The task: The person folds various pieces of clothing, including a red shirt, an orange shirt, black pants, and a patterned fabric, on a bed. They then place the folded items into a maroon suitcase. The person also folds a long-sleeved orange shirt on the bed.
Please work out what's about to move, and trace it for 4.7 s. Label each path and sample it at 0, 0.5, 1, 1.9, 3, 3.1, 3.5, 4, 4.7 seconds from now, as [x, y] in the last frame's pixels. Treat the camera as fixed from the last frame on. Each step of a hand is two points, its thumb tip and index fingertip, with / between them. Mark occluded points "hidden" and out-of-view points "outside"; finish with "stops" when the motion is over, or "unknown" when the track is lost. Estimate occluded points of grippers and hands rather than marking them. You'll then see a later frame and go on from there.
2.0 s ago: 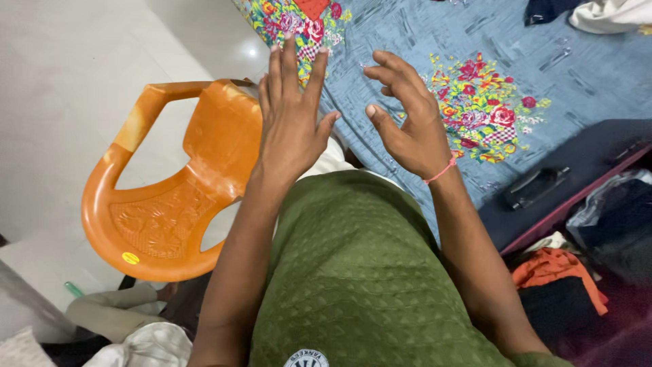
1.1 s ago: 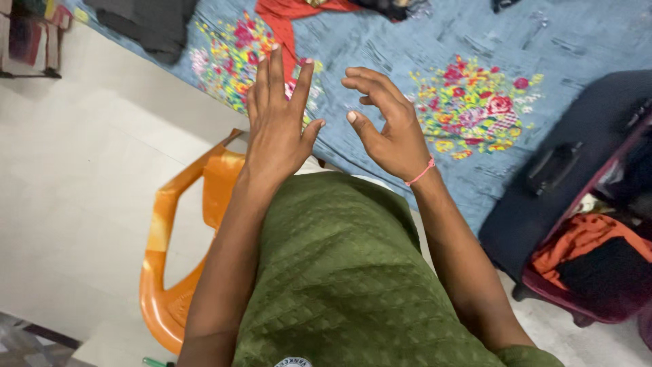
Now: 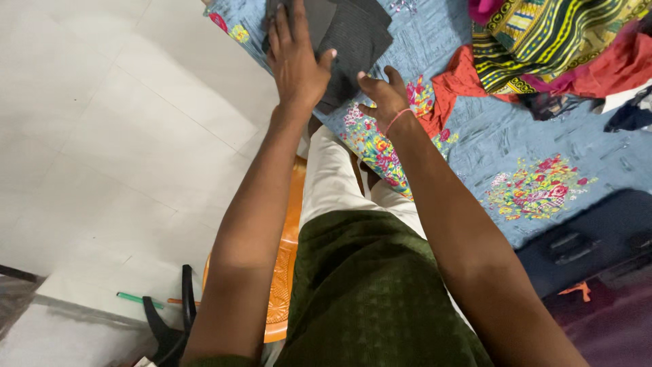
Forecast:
folded dark gray garment: [344, 46] [366, 51] [415, 112] [550, 278] outside outside outside outside outside
left hand: [332, 53]/outside [344, 58]/[321, 39] [380, 99]/[375, 75] [508, 226]/[508, 205] [560, 332]/[553, 316] [556, 340]/[551, 323] outside/[544, 348] outside outside
right hand: [362, 77]/[387, 67] [368, 80]/[370, 71] [437, 131]/[434, 108] [521, 266]/[535, 251] outside outside outside outside outside

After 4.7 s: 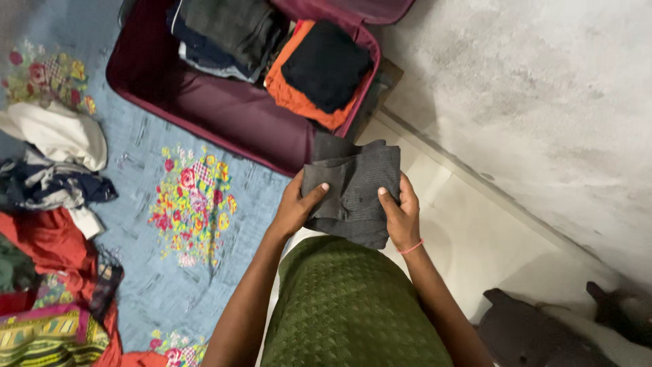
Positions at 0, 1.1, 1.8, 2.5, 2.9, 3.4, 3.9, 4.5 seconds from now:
folded dark gray garment: [352, 191] [338, 88] [342, 105] [335, 105] [335, 110] [319, 111] [371, 107] [371, 107]
left hand: [326, 185]/[324, 166] [313, 86]/[305, 45] [335, 112]/[333, 69] [333, 125]/[336, 68] [335, 122]/[335, 73] [316, 139]/[298, 106] [322, 179]/[290, 146] [343, 256]/[302, 250]
right hand: [381, 188]/[385, 166] [345, 119]/[371, 80] [337, 112]/[370, 82] [336, 130]/[338, 86] [339, 140]/[339, 94] [333, 153]/[326, 114] [332, 176]/[300, 141] [352, 246]/[301, 248]

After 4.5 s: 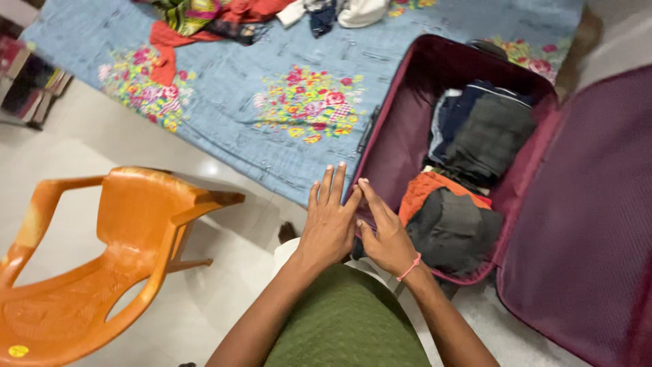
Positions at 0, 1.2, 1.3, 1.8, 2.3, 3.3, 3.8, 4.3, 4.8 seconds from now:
left hand: [351, 216]/[358, 181] [181, 201]/[168, 167] [171, 188]/[158, 155] [152, 146]/[144, 112] [122, 94]/[127, 59] [38, 22]/outside outside outside outside
right hand: [362, 223]/[363, 181] [178, 202]/[160, 165] [169, 186]/[151, 152] [147, 134]/[137, 105] [123, 82]/[121, 52] [31, 9]/outside outside outside outside

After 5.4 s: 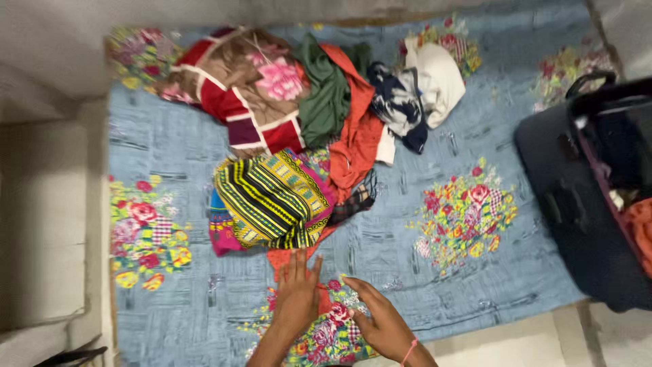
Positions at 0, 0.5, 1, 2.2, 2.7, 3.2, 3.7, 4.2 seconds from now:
yellow and pink patterned garment: [271, 201] [271, 201] [270, 199] [307, 182] [344, 203] [306, 210] [219, 215] [268, 223]
orange-red dotted shirt: [354, 138] [354, 138] [354, 138] [354, 138] [354, 138] [354, 138] [354, 138] [360, 150]
dark plaid garment: [354, 202] [354, 202] [354, 202] [354, 202] [354, 202] [354, 202] [290, 203] [330, 191]
left hand: [316, 291]/[316, 256] [304, 253]/[300, 239] [294, 280]/[290, 271] [282, 269]/[277, 258] [316, 292]/[320, 274] [294, 275]/[281, 265] [253, 281]/[249, 260] [266, 289]/[265, 267]
right hand: [353, 314]/[346, 280] [305, 244]/[301, 221] [294, 271]/[293, 256] [348, 306]/[329, 283] [375, 277]/[367, 260] [316, 316]/[311, 291] [301, 300]/[291, 285] [316, 285]/[324, 268]

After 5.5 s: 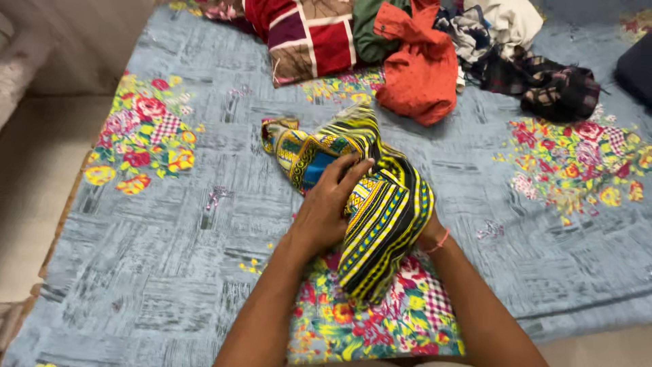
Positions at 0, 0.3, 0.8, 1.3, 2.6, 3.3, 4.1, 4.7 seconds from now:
yellow and pink patterned garment: [372, 204] [386, 190] [381, 203] [377, 221] [363, 250] [373, 253] [409, 207] [400, 192]
left hand: [366, 212]/[367, 161] [344, 198]/[341, 155] [356, 224]/[349, 181] [330, 269]/[334, 227] [262, 225]/[297, 223] [322, 255]/[315, 213] [242, 174]/[200, 124] [215, 230]/[206, 204]
right hand: [392, 201]/[385, 184] [476, 163]/[437, 150] [468, 177]/[444, 162] [437, 206]/[424, 190] [462, 204]/[450, 198] [469, 198]/[477, 190] [566, 144]/[601, 115] [573, 224]/[580, 224]

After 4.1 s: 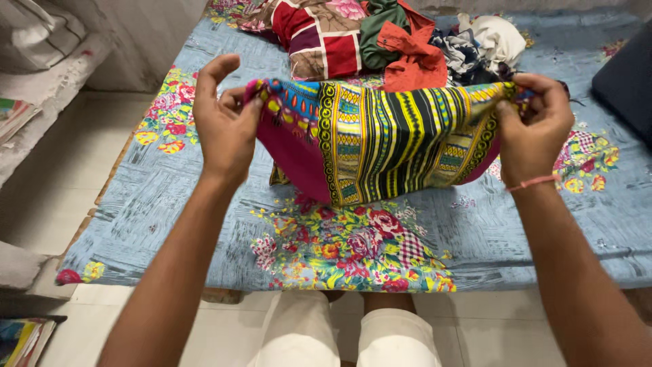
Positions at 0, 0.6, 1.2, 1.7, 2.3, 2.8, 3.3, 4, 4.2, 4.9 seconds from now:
yellow and pink patterned garment: [379, 141] [372, 126] [372, 194] [370, 194] [374, 200] [373, 204] [377, 210] [366, 175] [367, 172] [368, 180]
left hand: [262, 105]/[238, 64] [241, 138]/[237, 115] [267, 236]/[275, 211] [281, 222]/[270, 181] [294, 261]/[274, 212] [265, 274]/[280, 249] [267, 263]/[271, 251] [286, 144]/[278, 132] [277, 142]/[276, 131] [331, 158]/[317, 138]
right hand: [499, 103]/[520, 79] [510, 168]/[513, 166] [506, 219]/[492, 209] [463, 211]/[466, 194] [487, 233]/[491, 216] [486, 263]/[486, 245] [525, 256]/[518, 257] [445, 138]/[454, 132] [454, 134]/[459, 124] [419, 171]/[427, 149]

